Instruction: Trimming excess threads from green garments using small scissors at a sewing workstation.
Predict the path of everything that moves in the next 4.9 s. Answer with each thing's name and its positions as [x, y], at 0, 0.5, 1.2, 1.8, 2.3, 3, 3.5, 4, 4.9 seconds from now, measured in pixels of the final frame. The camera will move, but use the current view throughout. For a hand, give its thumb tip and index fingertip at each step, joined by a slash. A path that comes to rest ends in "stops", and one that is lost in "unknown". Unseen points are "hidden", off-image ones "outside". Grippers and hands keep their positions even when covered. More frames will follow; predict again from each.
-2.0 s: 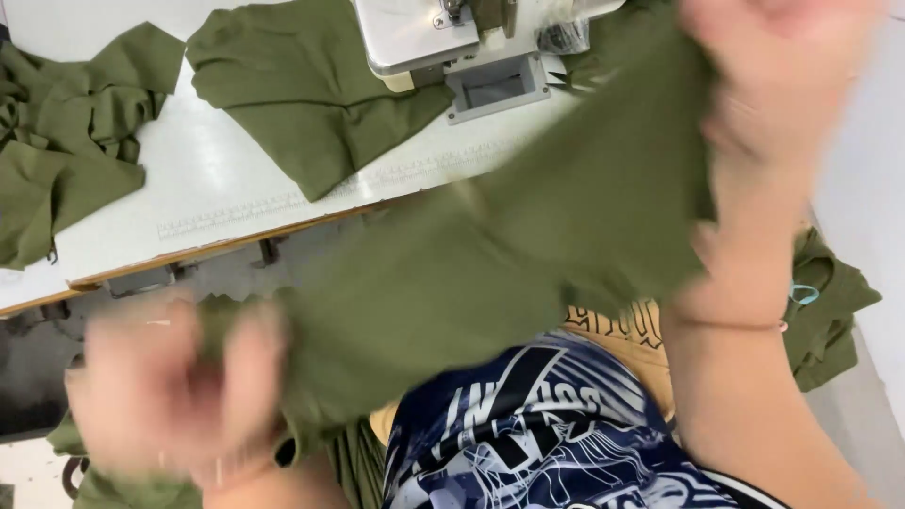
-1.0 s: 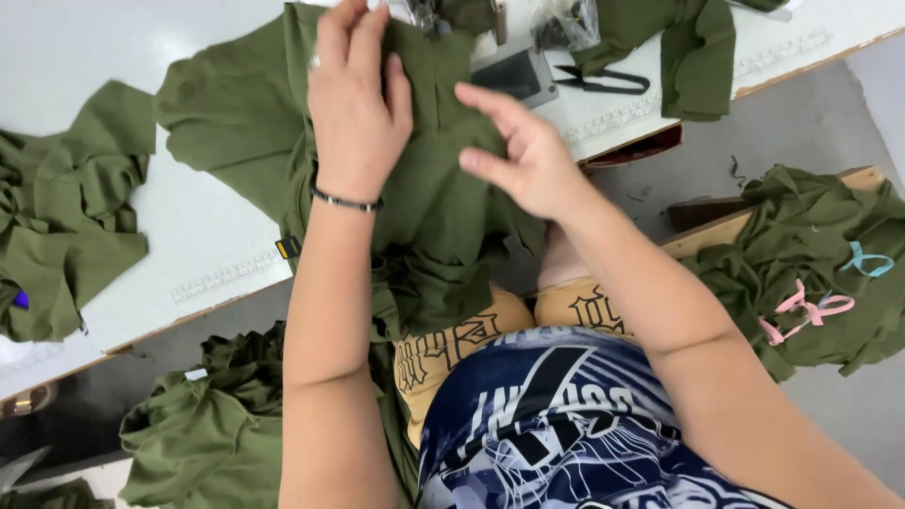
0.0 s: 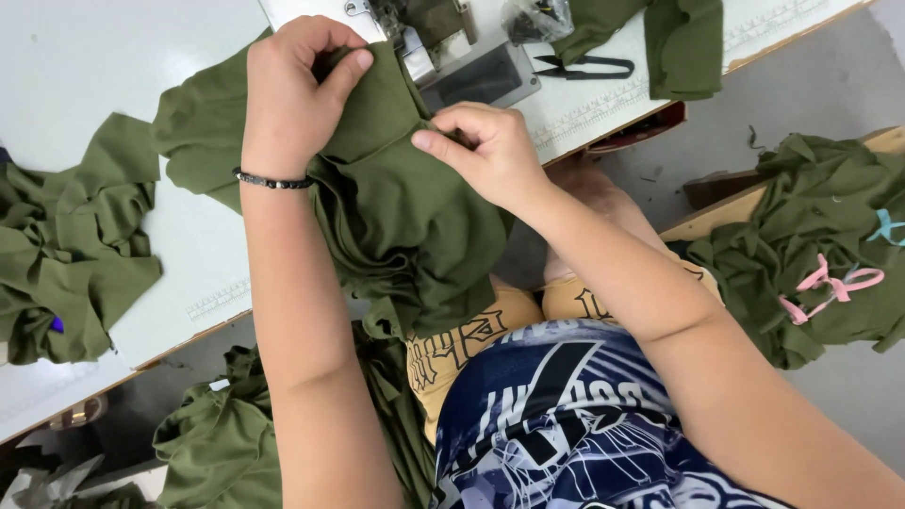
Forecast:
olive green T-shirt: [396, 198] [395, 198] [393, 171] [336, 157] [352, 181] [340, 163] [330, 156] [360, 209] [363, 296]
left hand: [360, 55]/[360, 54] [373, 66]/[379, 70] outside/[321, 26] [132, 107]/[121, 11] [390, 72]/[390, 71] [390, 69]/[406, 56] [502, 312]/[509, 295] [418, 295]/[451, 269] [293, 438]/[271, 412]
right hand: [418, 139]/[430, 145] [445, 149]/[466, 171] [421, 90]/[467, 126] [410, 58]/[463, 109] [421, 160]/[436, 136] [447, 207]/[517, 213] [440, 205]/[481, 206] [508, 341]/[525, 330] [532, 333]/[549, 335]

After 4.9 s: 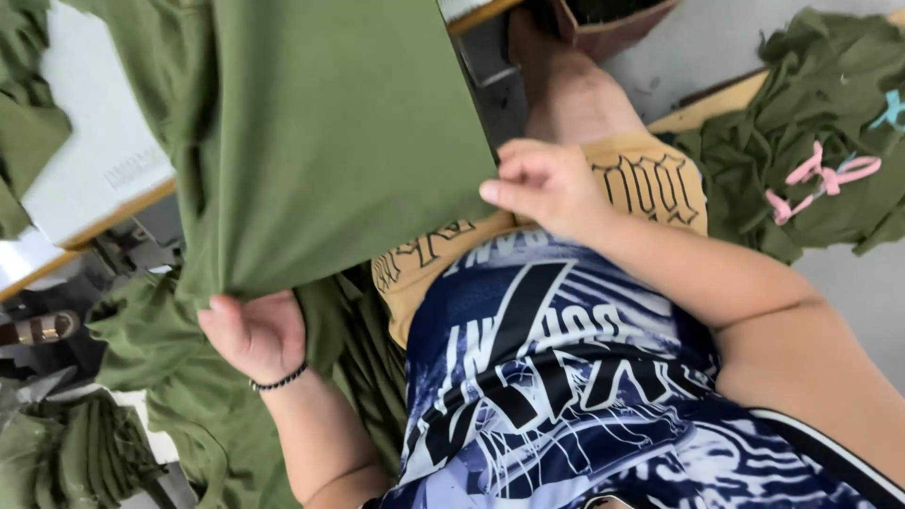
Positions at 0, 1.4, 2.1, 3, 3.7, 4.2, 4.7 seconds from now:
olive green T-shirt: [290, 134] [260, 10] [186, 8] [192, 2] outside stops
left hand: [212, 289]/[186, 260] [157, 158]/[148, 148] outside outside outside [355, 14]/[357, 17] outside
right hand: [486, 192]/[505, 197] [420, 20]/[435, 38] outside outside unknown

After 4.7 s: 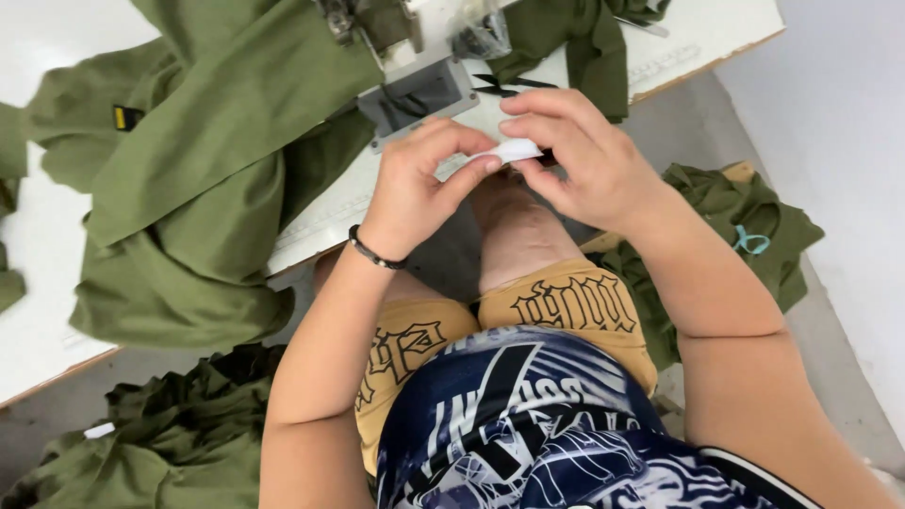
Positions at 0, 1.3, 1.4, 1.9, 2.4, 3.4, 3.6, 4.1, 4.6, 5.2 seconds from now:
olive green T-shirt: [205, 163] [205, 163] [205, 163] [196, 153] [212, 145] [205, 153] [203, 153] [209, 150] [197, 161] [186, 162]
white barcode label: [509, 151] [364, 154] [340, 144] [364, 73] hidden hidden hidden hidden hidden hidden
left hand: [491, 164]/[485, 140] [355, 170]/[360, 170] [340, 164]/[336, 164] [362, 94]/[349, 79] [352, 115]/[341, 120] [352, 116]/[339, 139] [352, 116]/[339, 139] [357, 115]/[343, 137] [343, 65]/[341, 44] [342, 68]/[339, 44]
right hand: [525, 148]/[515, 129] [394, 127]/[397, 97] [385, 98]/[373, 68] [344, 47]/[349, 45] [373, 94]/[369, 91] [375, 88]/[374, 87] [376, 89]/[374, 90] [379, 89]/[376, 90] [389, 98]/[385, 82] [381, 87]/[418, 77]

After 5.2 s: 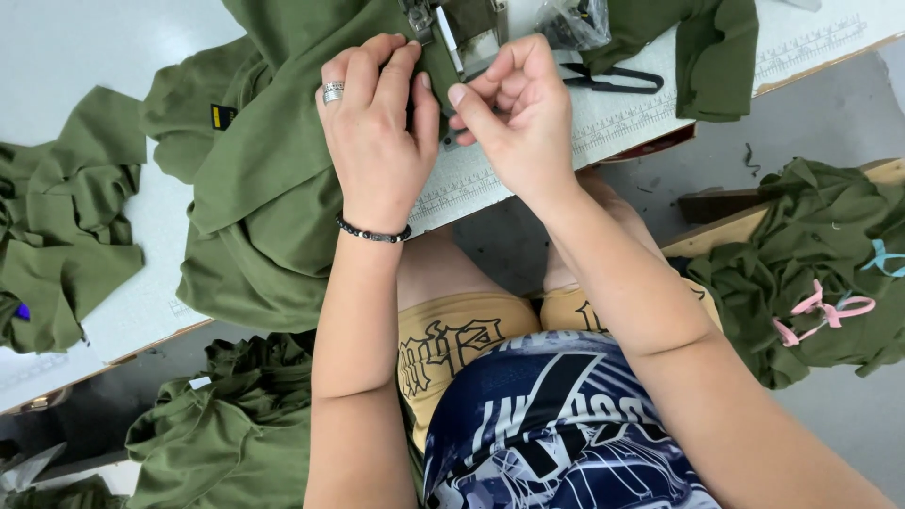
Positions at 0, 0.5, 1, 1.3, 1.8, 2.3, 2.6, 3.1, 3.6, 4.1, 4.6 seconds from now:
olive green T-shirt: [269, 156] [245, 180] [227, 198] [272, 199] [237, 243] [239, 249] [242, 248] [244, 250] [246, 254] [259, 246] [263, 242]
white barcode label: hidden hidden hidden hidden [418, 240] [415, 250] [421, 257] [424, 258] [422, 263] [423, 261] [425, 244]
right hand: [455, 89]/[495, 78] [460, 51]/[497, 46] [508, 89]/[516, 97] [538, 76]/[531, 81] [466, 247]/[468, 245] [462, 277]/[472, 277] [469, 281]/[478, 280] [474, 283]/[479, 281] [470, 284]/[474, 282] [468, 283]/[473, 285] [468, 250]/[499, 239]

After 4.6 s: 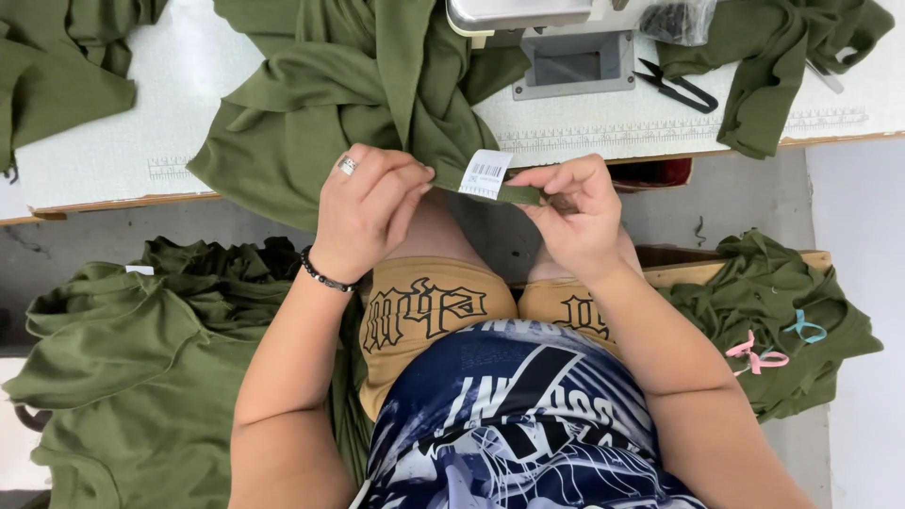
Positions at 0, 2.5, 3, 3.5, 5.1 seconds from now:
olive green T-shirt: [346, 102] [415, 74] [400, 88] [426, 77] [420, 75]
left hand: [419, 176]/[425, 176] outside outside outside unknown
right hand: [517, 197]/[553, 193] [523, 113]/[512, 98] [518, 110]/[519, 57] [533, 103]/[528, 84] unknown

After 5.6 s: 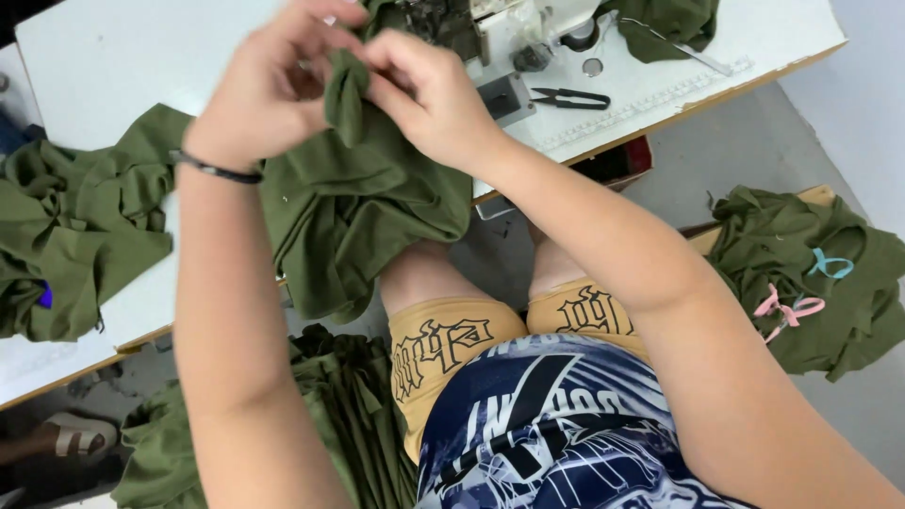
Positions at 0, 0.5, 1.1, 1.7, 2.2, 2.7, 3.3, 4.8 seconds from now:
olive green T-shirt: [353, 184] [358, 175] [368, 178] [359, 181] [340, 166] [329, 154] [332, 156] [346, 177]
left hand: [333, 93]/[330, 63] [328, 70]/[356, 69] [388, 88]/[383, 88] [432, 107]/[436, 100] [440, 107]/[443, 111] [427, 135]/[436, 137] [431, 142]/[430, 141] [449, 147]/[413, 133]
right hand: [362, 68]/[366, 75] [448, 133]/[459, 146] [474, 90]/[479, 91] [453, 115]/[479, 92] [456, 122]/[478, 95] [458, 134]/[470, 128] [454, 149]/[477, 142] [475, 153]/[495, 125]

